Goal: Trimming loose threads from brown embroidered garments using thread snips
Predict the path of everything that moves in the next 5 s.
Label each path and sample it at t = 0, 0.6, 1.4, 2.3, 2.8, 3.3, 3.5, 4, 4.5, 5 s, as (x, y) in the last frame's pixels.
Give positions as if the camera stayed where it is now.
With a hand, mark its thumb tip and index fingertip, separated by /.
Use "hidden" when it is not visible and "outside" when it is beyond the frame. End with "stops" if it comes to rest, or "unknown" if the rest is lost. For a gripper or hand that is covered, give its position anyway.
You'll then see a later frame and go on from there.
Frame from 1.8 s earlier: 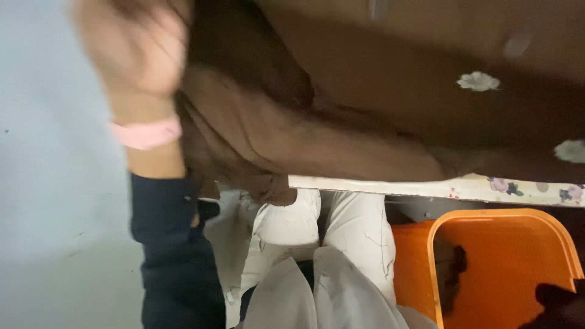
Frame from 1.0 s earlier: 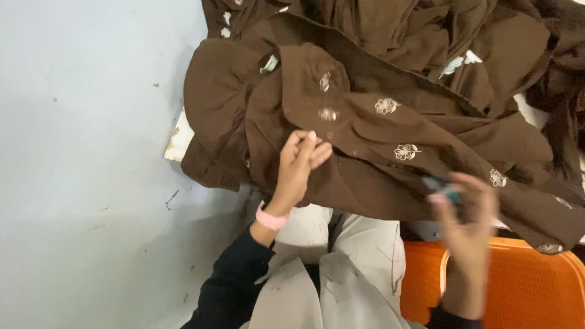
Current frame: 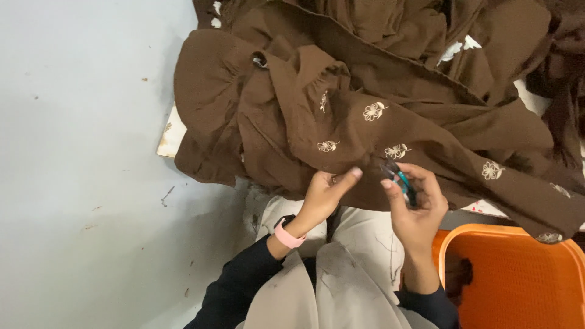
black and teal thread snips: (400, 182) (387, 190) (388, 195) (391, 194) (389, 204) (379, 201) (393, 201) (396, 157) (379, 169) (371, 166)
left hand: (356, 173)/(354, 160) (339, 171)/(348, 164) (343, 170)/(349, 170) (326, 153)/(328, 141) (345, 172)/(349, 186) (347, 178)/(347, 198) (341, 167)/(344, 188) (353, 136)/(332, 115) (350, 148)/(350, 145) (351, 153)/(353, 152)
right hand: (384, 178)/(397, 167) (377, 190)/(390, 184) (377, 195)/(388, 185) (393, 187)/(392, 180) (380, 201)/(392, 194) (374, 202)/(381, 194) (384, 198)/(392, 191) (379, 160)/(400, 142) (371, 170)/(381, 165) (369, 167)/(376, 160)

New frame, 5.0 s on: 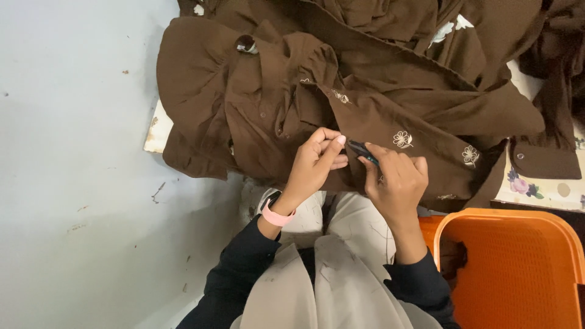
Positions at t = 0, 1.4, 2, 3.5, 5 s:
brown shirt with embroidered flowers: (340, 119) (340, 121) (344, 122) (347, 120) (369, 141)
black and teal thread snips: (364, 153) (373, 179) (411, 143) (423, 210) hidden
left hand: (343, 140)/(345, 139) (353, 148)/(347, 150) (366, 181)/(365, 165) (401, 230)/(414, 167) (227, 130)/(252, 105)
right hand: (362, 154)/(368, 147) (368, 179)/(371, 173) (390, 139)/(412, 121) (392, 196)/(401, 192) unknown

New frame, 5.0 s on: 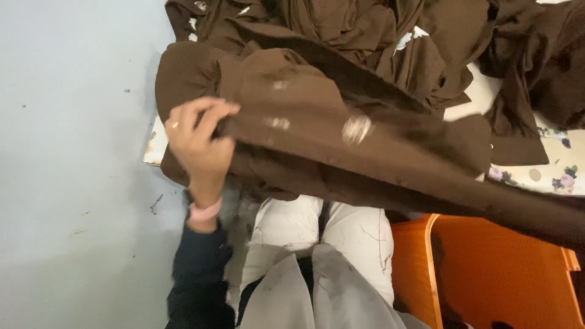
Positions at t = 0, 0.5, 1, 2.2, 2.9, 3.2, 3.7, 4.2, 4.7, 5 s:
brown shirt with embroidered flowers: (338, 137) (311, 175) (344, 130) (340, 122) (339, 124) (340, 124) (337, 121) stops
black and teal thread snips: hidden hidden hidden (342, 175) (420, 182) (398, 249) (347, 166) (348, 166) (345, 169) (345, 171)
left hand: (213, 134)/(234, 111) (166, 49)/(154, 47) (292, 81)/(296, 73) (329, 188)/(324, 194) (354, 187)/(346, 165) (327, 176)/(330, 165) (326, 177)/(329, 161) (329, 180)/(332, 166) stops

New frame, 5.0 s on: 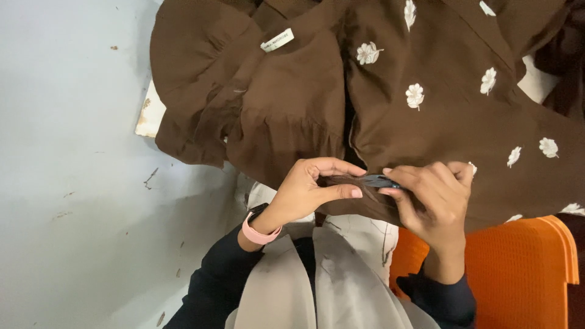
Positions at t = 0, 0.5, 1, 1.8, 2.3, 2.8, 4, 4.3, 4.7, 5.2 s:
brown shirt with embroidered flowers: (372, 112) (372, 112) (370, 111) (384, 99) (394, 122) (387, 142) (372, 150) (372, 152) (367, 150) (368, 148)
black and teal thread snips: (380, 182) (379, 183) (535, 162) hidden hidden (520, 127) (316, 165) (311, 156) (312, 155) (333, 154)
left hand: (362, 191)/(364, 170) (364, 196)/(367, 172) (305, 144)/(293, 116) (178, 85)/(180, 50) (200, 58)/(207, 53) (264, 88)/(248, 68) (275, 140)/(275, 138) (277, 123)/(268, 129) (265, 143)/(258, 149) (219, 182)/(213, 167)
right hand: (383, 183)/(385, 173) (382, 181)/(384, 174) (519, 156)/(523, 142) (569, 155)/(561, 168) unknown

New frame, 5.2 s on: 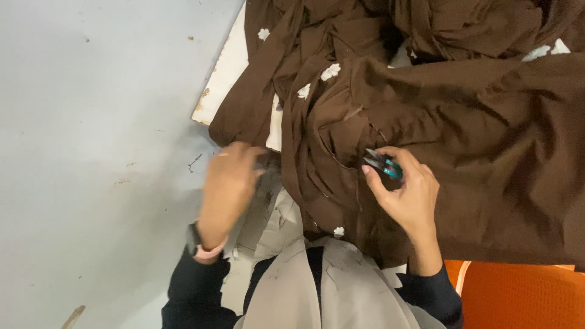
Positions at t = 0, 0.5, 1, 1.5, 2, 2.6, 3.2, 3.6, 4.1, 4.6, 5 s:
brown shirt with embroidered flowers: (420, 164) (429, 166) (432, 163) (428, 161) (426, 164) (429, 161) (429, 162) (427, 163) (427, 163) (431, 164) (435, 169)
black and teal thread snips: (383, 164) (426, 173) (409, 224) (384, 172) (385, 200) (400, 215) (405, 200) (399, 201) (394, 202) (406, 212) (403, 211)
left hand: (265, 174)/(262, 159) (366, 169)/(368, 169) (360, 156)/(368, 162) (360, 160)/(368, 167) (356, 179)/(346, 184) (332, 196)/(353, 203) (337, 197)/(355, 200) (343, 198)/(356, 204) (338, 195)/(354, 204) (357, 223)/(342, 204) (284, 68)/(291, 81)
right hand: (364, 170)/(378, 156) (399, 162)/(397, 160) (381, 215)/(383, 205) (384, 173)/(386, 165) (389, 185)/(387, 184) (375, 194)/(373, 187) (392, 202)/(412, 199) (390, 200)/(409, 203) (383, 205)/(400, 203) (379, 217)/(387, 190) (384, 205)/(391, 197)

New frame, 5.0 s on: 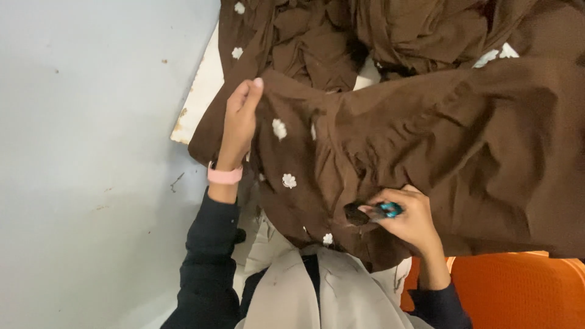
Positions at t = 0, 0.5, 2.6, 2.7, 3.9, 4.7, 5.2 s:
brown shirt with embroidered flowers: (407, 169) (424, 186) (422, 186) (437, 191) (480, 196) (484, 195) (486, 196)
black and teal thread snips: (383, 211) (378, 151) hidden hidden (463, 181) (392, 200) (403, 202)
left hand: (259, 82)/(266, 94) (288, 116)/(290, 107) (276, 128)/(270, 119) (310, 145)/(301, 132) (363, 188)/(352, 179) (382, 195)/(348, 189) (386, 201)/(358, 196)
right hand: (365, 207)/(371, 199) (353, 138)/(358, 118) unknown

